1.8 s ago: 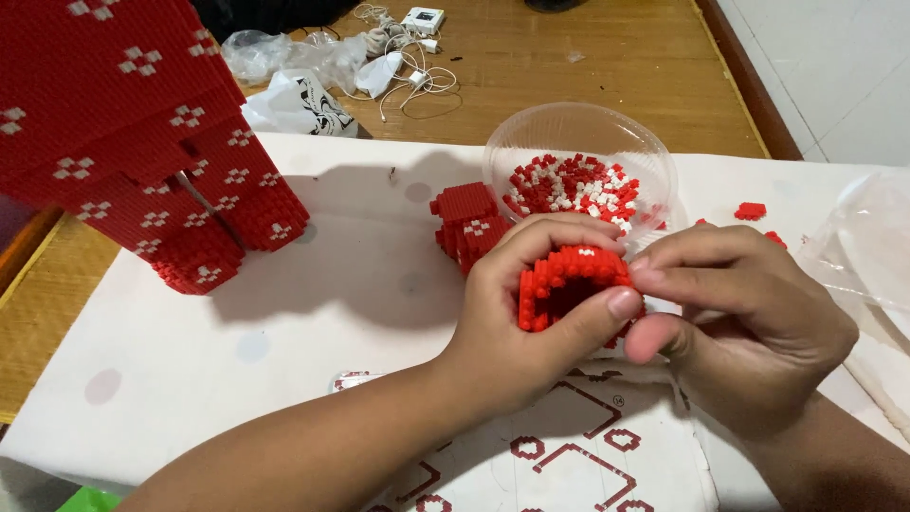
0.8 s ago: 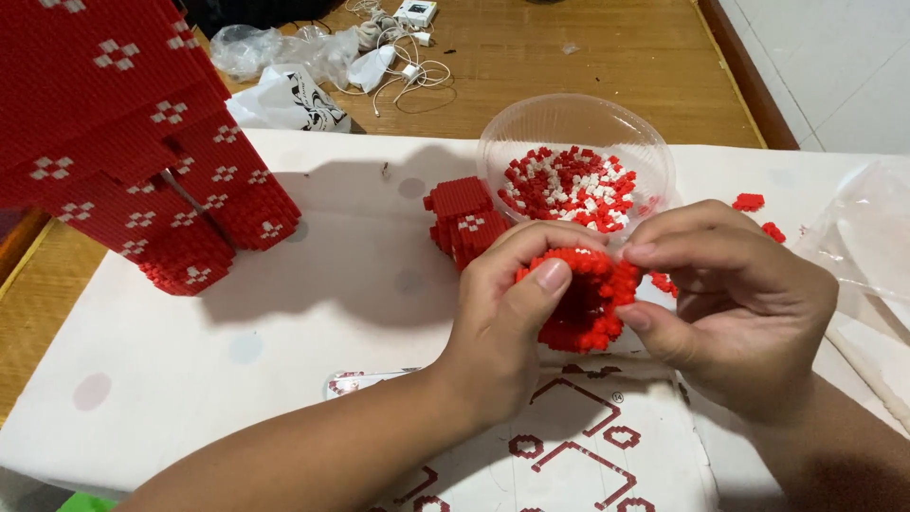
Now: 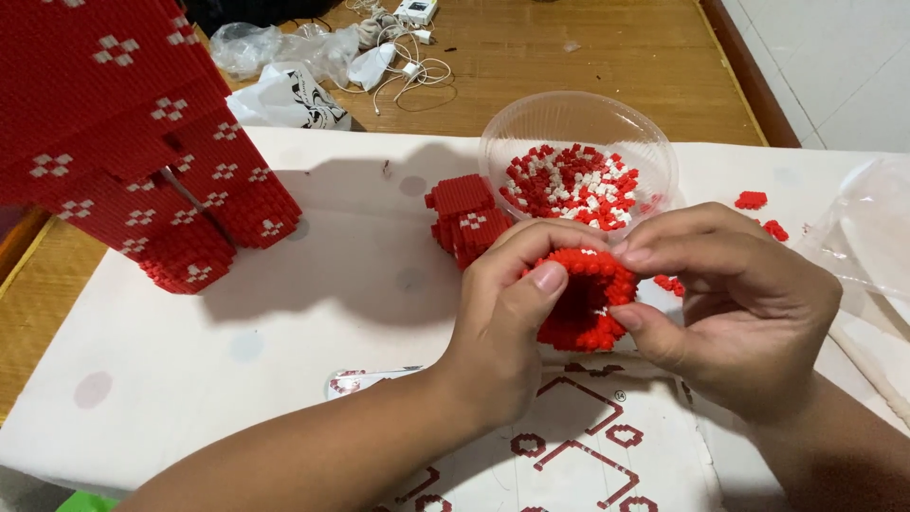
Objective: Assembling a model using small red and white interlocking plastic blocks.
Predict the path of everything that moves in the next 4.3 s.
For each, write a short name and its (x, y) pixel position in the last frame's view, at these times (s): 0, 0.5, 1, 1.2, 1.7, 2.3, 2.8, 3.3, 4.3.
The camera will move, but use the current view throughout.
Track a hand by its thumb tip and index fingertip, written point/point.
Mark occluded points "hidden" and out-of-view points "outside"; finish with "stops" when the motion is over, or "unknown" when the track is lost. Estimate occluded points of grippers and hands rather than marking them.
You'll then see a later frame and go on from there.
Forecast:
hollow red block assembly with white flower pattern: (584, 297) (584, 297) (590, 302) (590, 301) (586, 303) (579, 304) (586, 322) stops
left hand: (563, 272)/(608, 258) (627, 304)/(619, 252) (638, 311)/(639, 262) (638, 311)/(638, 263) (640, 314)/(640, 267) (644, 323)/(644, 279) (657, 363)/(653, 297) (661, 351)/(646, 277) (652, 344)/(646, 291)
right hand: (613, 309)/(641, 260) (623, 307)/(652, 272) (635, 322)/(664, 274) (634, 328)/(663, 274) (640, 341)/(658, 281) (622, 327)/(644, 287) (637, 403)/(668, 327) (640, 394)/(657, 313) (637, 371)/(661, 304)

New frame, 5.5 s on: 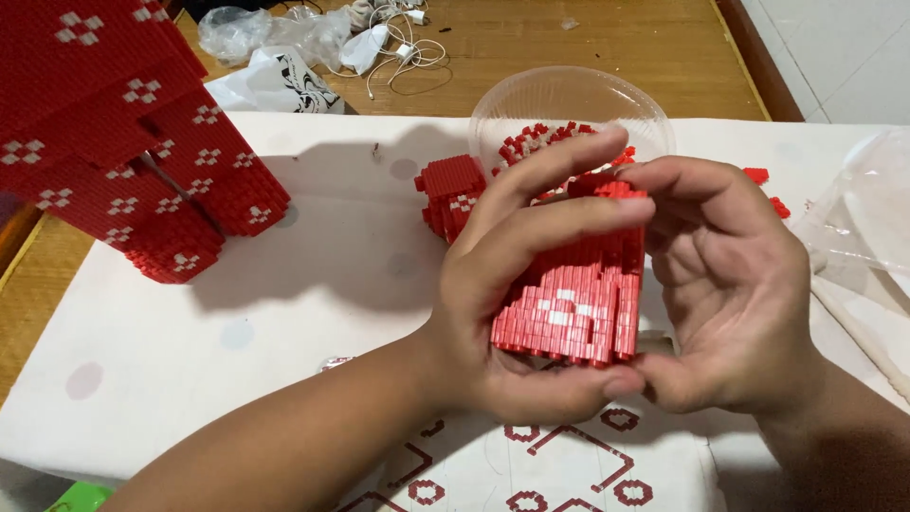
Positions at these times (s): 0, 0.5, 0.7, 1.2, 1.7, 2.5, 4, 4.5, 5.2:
hollow red block assembly with white flower pattern: (576, 289) (575, 277) (570, 255) (608, 261) (615, 292) (587, 296) (610, 272) (592, 274) (578, 256)
left hand: (629, 376)/(629, 210) (583, 322)/(601, 230) (484, 223)/(569, 199) (532, 210)/(582, 186) (535, 257)/(583, 222) (628, 356)/(607, 222) (628, 339)/(627, 226) (643, 359)/(620, 291) (621, 327)/(599, 263)
right hand: (625, 364)/(641, 181) (640, 361)/(658, 180) (624, 336)/(658, 171) (646, 322)/(642, 190) (637, 370)/(636, 230) (673, 393)/(657, 244) (679, 269)/(636, 207) unknown

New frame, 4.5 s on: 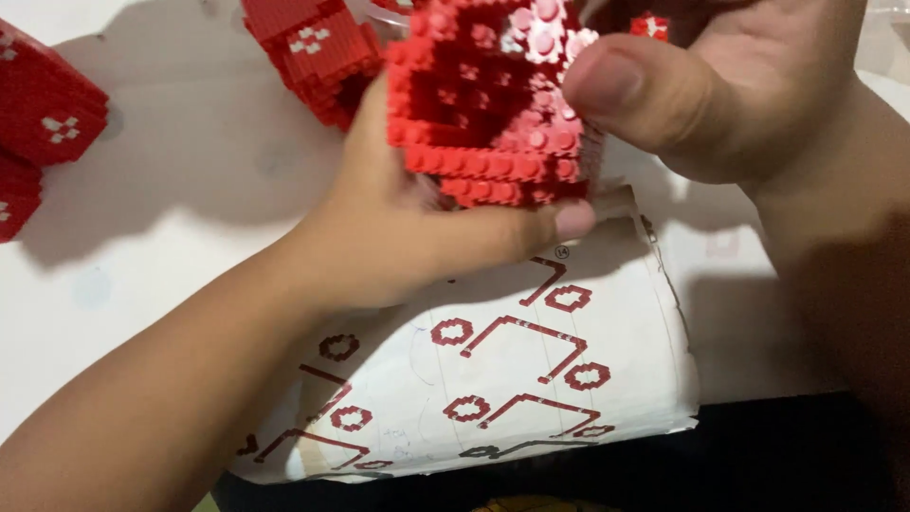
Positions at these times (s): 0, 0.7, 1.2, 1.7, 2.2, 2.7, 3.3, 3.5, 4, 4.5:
hollow red block assembly with white flower pattern: (492, 100) (471, 76) (511, 115) (503, 122) (506, 124) (497, 117) (504, 127) (487, 112) (472, 95) (449, 57)
small red block: hidden hidden hidden hidden hidden hidden outside outside (531, 15) (506, 1)
left hand: (581, 217)/(539, 119) (552, 177)/(503, 80) (576, 215)/(565, 43) (576, 214)/(567, 83) (558, 219)/(549, 107) (586, 208)/(550, 90) (576, 211)/(561, 57) (565, 183)/(540, 26) (544, 172)/(507, 10) (541, 137)/(486, 9)

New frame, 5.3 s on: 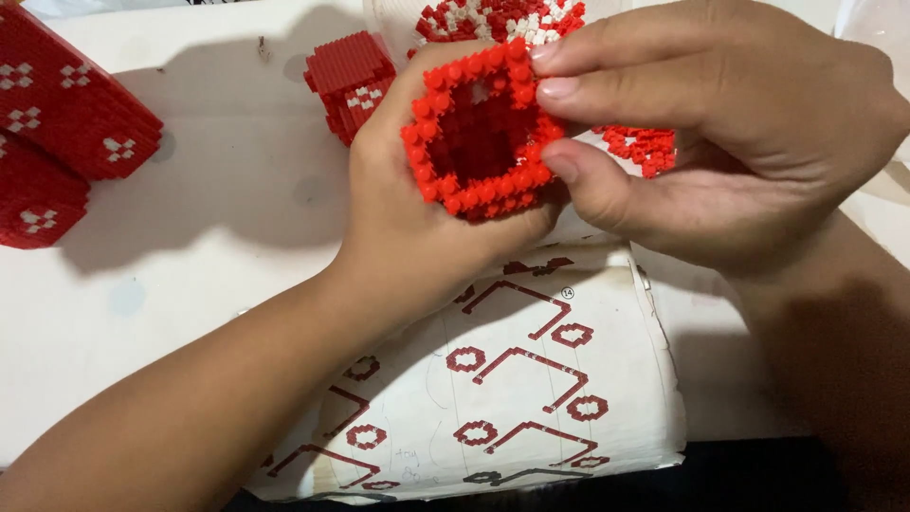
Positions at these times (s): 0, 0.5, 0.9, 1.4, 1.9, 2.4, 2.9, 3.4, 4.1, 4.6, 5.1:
hollow red block assembly with white flower pattern: (481, 129) (502, 150) (503, 151) (503, 151) (497, 147) (495, 147) (501, 148) (494, 152) (524, 216) (527, 223) (524, 208)
small red block: (547, 125) (578, 146) (577, 137) (575, 138) hidden hidden hidden hidden hidden hidden hidden
left hand: (553, 186)/(509, 64) (562, 218)/(524, 73) (554, 217)/(531, 85) (550, 216)/(533, 84) (543, 211)/(522, 83) (543, 208)/(509, 72) (547, 214)/(522, 85) (548, 207)/(506, 72) (604, 214)/(571, 132) (602, 225)/(569, 135) (625, 281)/(567, 113)
right hand: (538, 128)/(564, 85) (580, 173)/(598, 115) (575, 165)/(605, 122) (582, 160)/(606, 121) (566, 161)/(582, 118) (572, 159)/(573, 115) (579, 175)/(586, 128) (576, 177)/(578, 129) (599, 238)/(475, 38) (612, 264)/(501, 51) (610, 224)/(490, 36)

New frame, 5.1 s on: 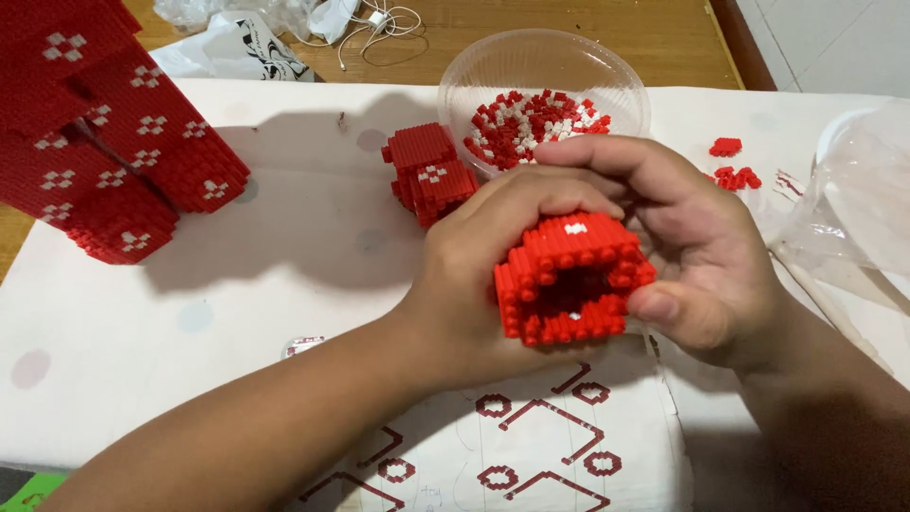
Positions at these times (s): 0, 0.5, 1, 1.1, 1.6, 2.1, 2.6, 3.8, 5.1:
hollow red block assembly with white flower pattern: (573, 279) (566, 253) (574, 274) (578, 290) (582, 297) (558, 245) (554, 228) (535, 215) (549, 226)
left hand: (647, 342)/(610, 216) (619, 303)/(599, 193) (631, 333)/(607, 207) (630, 355)/(615, 222) (636, 365)/(619, 223) (613, 297)/(589, 189) (609, 277)/(579, 188) (585, 256)/(572, 187) (621, 292)/(583, 189)
right hand: (647, 298)/(551, 151) (630, 266)/(542, 152) (652, 290)/(552, 154) (649, 315)/(570, 158) (655, 327)/(568, 163) (614, 269)/(537, 152) (609, 239)/(533, 184) (688, 214)/(686, 217) (672, 262)/(684, 269)

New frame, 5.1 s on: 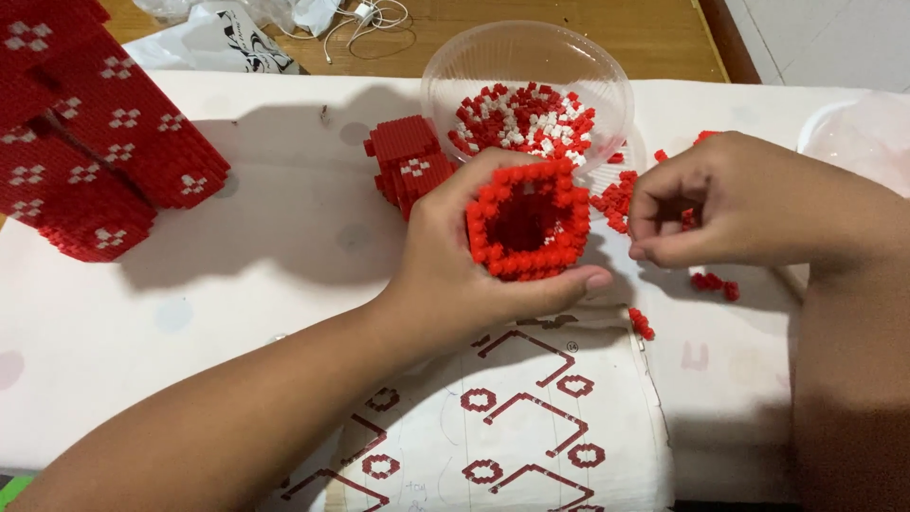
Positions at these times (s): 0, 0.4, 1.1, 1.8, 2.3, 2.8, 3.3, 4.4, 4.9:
hollow red block assembly with white flower pattern: (528, 219) (524, 215) (530, 221) (528, 218) (534, 231) (544, 242) (599, 276) (575, 298) (568, 295)
left hand: (598, 284)/(561, 182) (598, 273)/(557, 184) (602, 282)/(559, 194) (603, 279)/(560, 190) (606, 285)/(565, 203) (610, 305)/(579, 208) (611, 347)/(620, 258) (595, 388)/(621, 264) (593, 388)/(611, 267)
right hand: (653, 254)/(664, 261) (670, 210)/(665, 226) (636, 238)/(645, 247) (688, 276)/(734, 256) (710, 260)/(702, 275) (719, 234)/(733, 240) (706, 236)/(714, 244) (639, 153)/(634, 133) (633, 178)/(629, 162)

